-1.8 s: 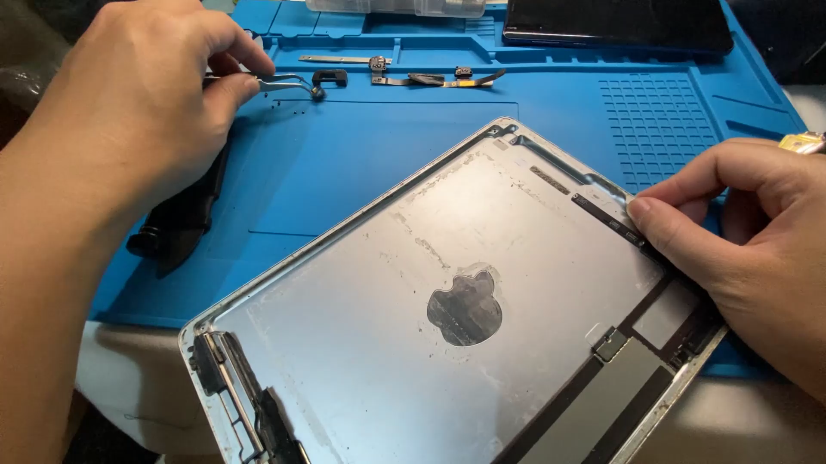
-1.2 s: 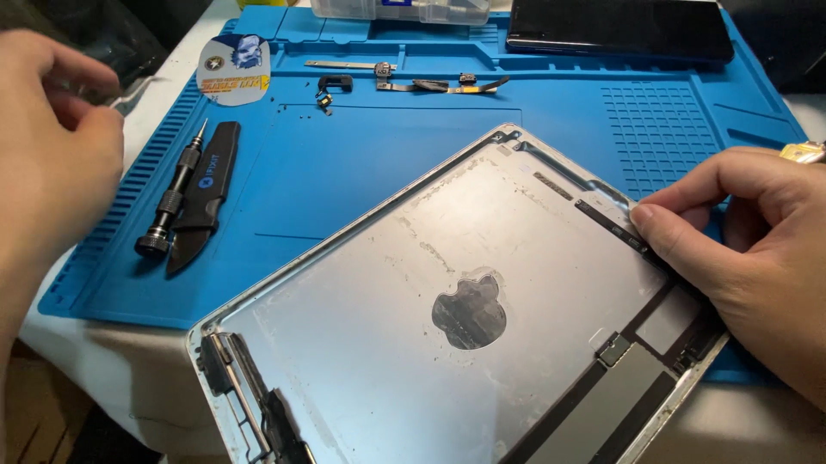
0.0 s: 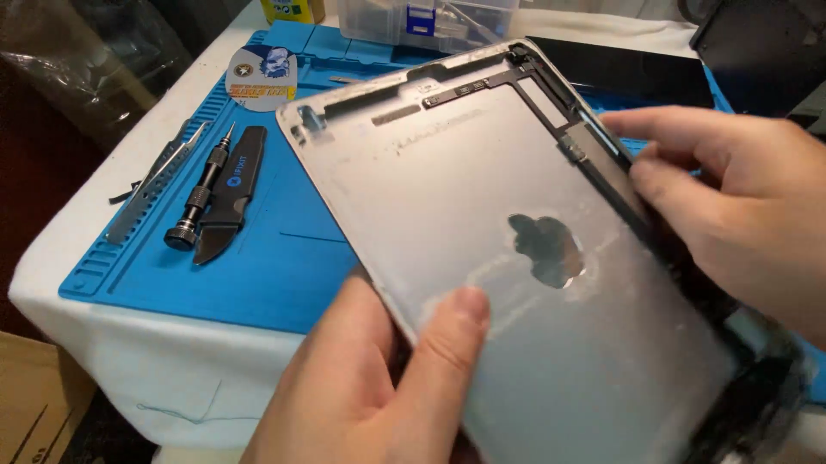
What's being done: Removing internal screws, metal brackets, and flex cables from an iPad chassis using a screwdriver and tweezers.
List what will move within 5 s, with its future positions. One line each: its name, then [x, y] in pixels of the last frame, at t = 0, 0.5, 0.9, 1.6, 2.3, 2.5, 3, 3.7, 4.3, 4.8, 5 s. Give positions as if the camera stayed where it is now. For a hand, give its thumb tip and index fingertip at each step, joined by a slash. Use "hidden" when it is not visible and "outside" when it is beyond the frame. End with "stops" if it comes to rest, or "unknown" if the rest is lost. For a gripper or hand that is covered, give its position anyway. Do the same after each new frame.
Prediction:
silver iPad chassis: [542, 258] [540, 244] [520, 272] [507, 295] stops
curved metal tweezers: [156, 180] [156, 180] [156, 180] [179, 148] [351, 165] [343, 200] [348, 200] [353, 199] [353, 201] [353, 199] [359, 198]
right hand: [625, 125]/[602, 90] [542, 122]/[488, 121] [501, 152]/[466, 157] [512, 175]/[491, 183] [522, 175]/[474, 174] [523, 178]/[477, 180] [525, 187]/[479, 188] [522, 194]/[464, 176] stops

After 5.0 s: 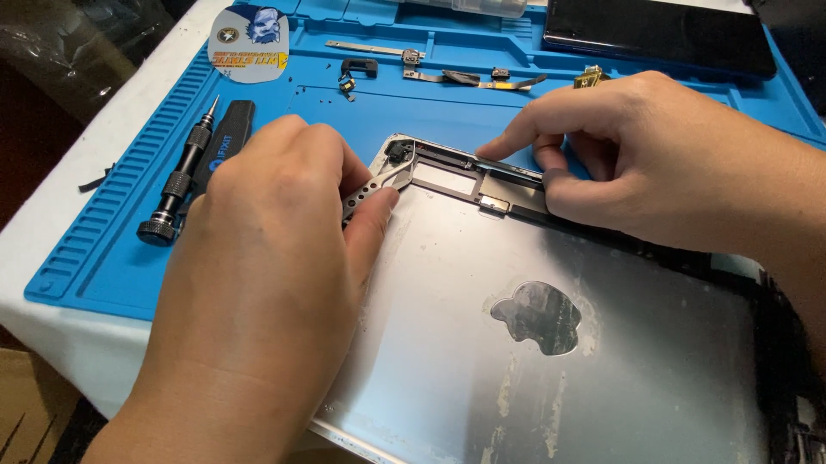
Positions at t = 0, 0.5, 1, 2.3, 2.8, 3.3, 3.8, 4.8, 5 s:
curved metal tweezers: [360, 197] [362, 187] [336, 168] [369, 153] [357, 133] [356, 66] [341, 63] [292, 149] [111, 99]
small square camera module: [396, 152] [396, 152] [396, 152] [398, 148] [400, 128] [394, 76] [384, 83] stops
left hand: [386, 196]/[346, 205] [388, 188]/[342, 198] [359, 184]/[333, 167] [354, 172]/[337, 176] [355, 142]/[342, 150] [354, 60]/[344, 76] [336, 58]/[323, 65] [293, 136]/[297, 133] [123, 102]/[110, 70]

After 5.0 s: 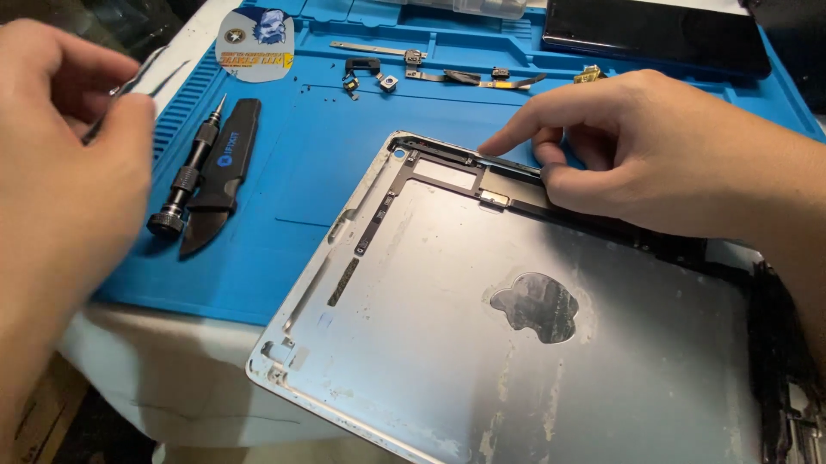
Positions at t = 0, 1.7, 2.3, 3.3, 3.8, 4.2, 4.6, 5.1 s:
curved metal tweezers: [123, 98] [132, 161] stops
black precision screwdriver: [188, 171] [359, 15] [485, 66] [541, 61] [526, 52] [513, 54] [491, 53] [351, 20]
left hand: [136, 99]/[125, 68] [382, 17]/outside [502, 90]/[491, 41] [551, 62]/[517, 34] [532, 84]/outside [506, 99]/outside [519, 108]/outside outside/[340, 30]
right hand: [553, 174]/[485, 160] [559, 171]/[484, 163] [567, 174]/[496, 172] [541, 181]/[526, 182] [508, 207]/[557, 180] [506, 205]/[540, 184] [509, 205]/[530, 183] [506, 210]/[491, 175]

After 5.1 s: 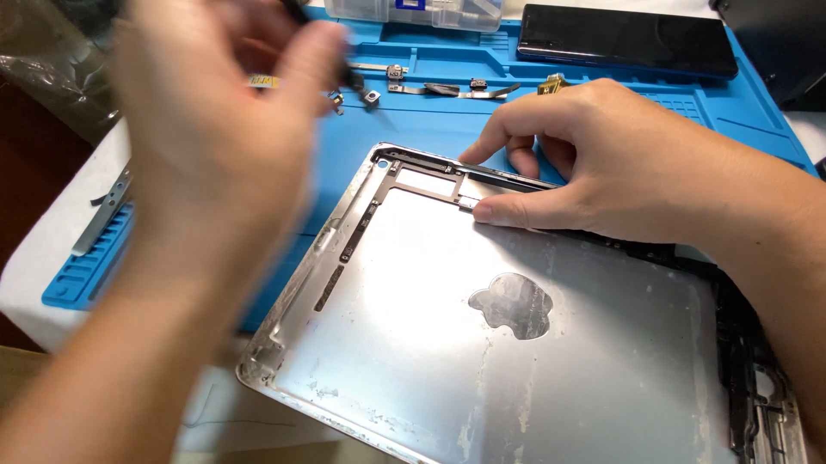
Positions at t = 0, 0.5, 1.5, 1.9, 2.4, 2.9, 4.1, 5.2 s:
silver iPad chassis: [510, 307] [512, 308] [487, 313] [461, 298] [467, 311] [412, 314] stops
black precision screwdriver: [323, 49] [246, 41] [229, 214] [272, 272] [437, 268] [609, 301] hidden [633, 285]
left hand: [343, 25]/[313, 58] [247, 18]/[215, 9] [290, 196]/[198, 198] [341, 228]/[303, 215] [459, 272]/[458, 246] [625, 329]/[581, 325] [632, 315]/[638, 307] [639, 313]/[617, 292]
right hand: [482, 216]/[468, 183] [478, 208]/[474, 182] [580, 254]/[623, 200] [616, 293]/[624, 234] [600, 421]/[602, 380] [671, 335]/[687, 224] [664, 335]/[665, 250] [647, 325]/[642, 238]

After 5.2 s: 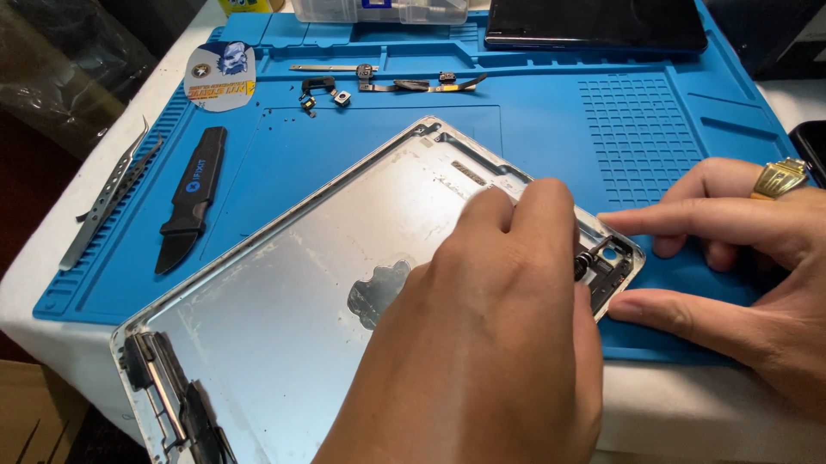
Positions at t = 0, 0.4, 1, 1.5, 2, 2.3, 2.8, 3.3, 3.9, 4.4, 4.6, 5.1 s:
black precision screwdriver: [583, 262] [589, 252] [581, 263] [254, 137] [245, 155] [344, 189] [587, 272] [593, 271] hidden hidden hidden hidden
left hand: [589, 289]/[569, 270] [588, 288]/[567, 257] [590, 292]/[565, 265] [241, 147]/[255, 127] [210, 170]/[249, 138] [308, 189]/[318, 171] [590, 297]/[556, 293] [573, 295]/[565, 295] [575, 299]/[585, 272] [583, 304]/[587, 288] [581, 309]/[590, 266] [589, 296]/[592, 266]
right hand: [611, 302]/[602, 216] [608, 297]/[599, 216] [609, 300]/[597, 213] [610, 300]/[604, 213] [612, 301]/[605, 217] [616, 302]/[609, 217] [608, 302]/[608, 226] [609, 305]/[609, 227] [613, 301]/[616, 230] [613, 301]/[613, 229] [620, 300]/[619, 232] [622, 300]/[627, 236]

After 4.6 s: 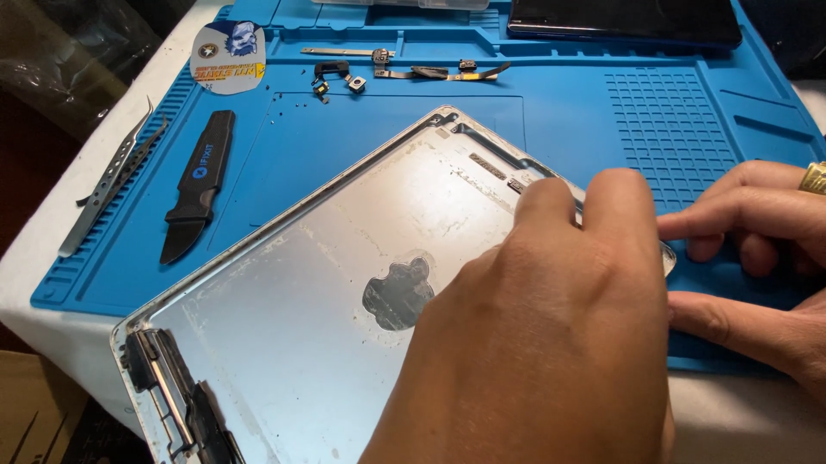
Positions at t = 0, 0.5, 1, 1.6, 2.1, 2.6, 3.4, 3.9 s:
silver iPad chassis: [396, 300] [396, 300] [396, 300] [396, 300] [396, 300] [396, 300] [395, 318] [450, 209]
black precision screwdriver: hidden hidden hidden [650, 264] [228, 134] [255, 155] [235, 209] [240, 255]
left hand: [618, 315]/[627, 270] [628, 302]/[631, 270] [622, 319]/[626, 275] [639, 354]/[611, 287] [208, 148]/[239, 108] [222, 169]/[267, 134] [275, 232]/[218, 274] [178, 201]/[189, 259]
right hand: [647, 305]/[648, 233] [648, 304]/[655, 238] [647, 305]/[653, 237] [642, 310]/[643, 228] [641, 311]/[644, 230] [642, 311]/[646, 232] [637, 271]/[648, 219] [570, 156]/[554, 163]

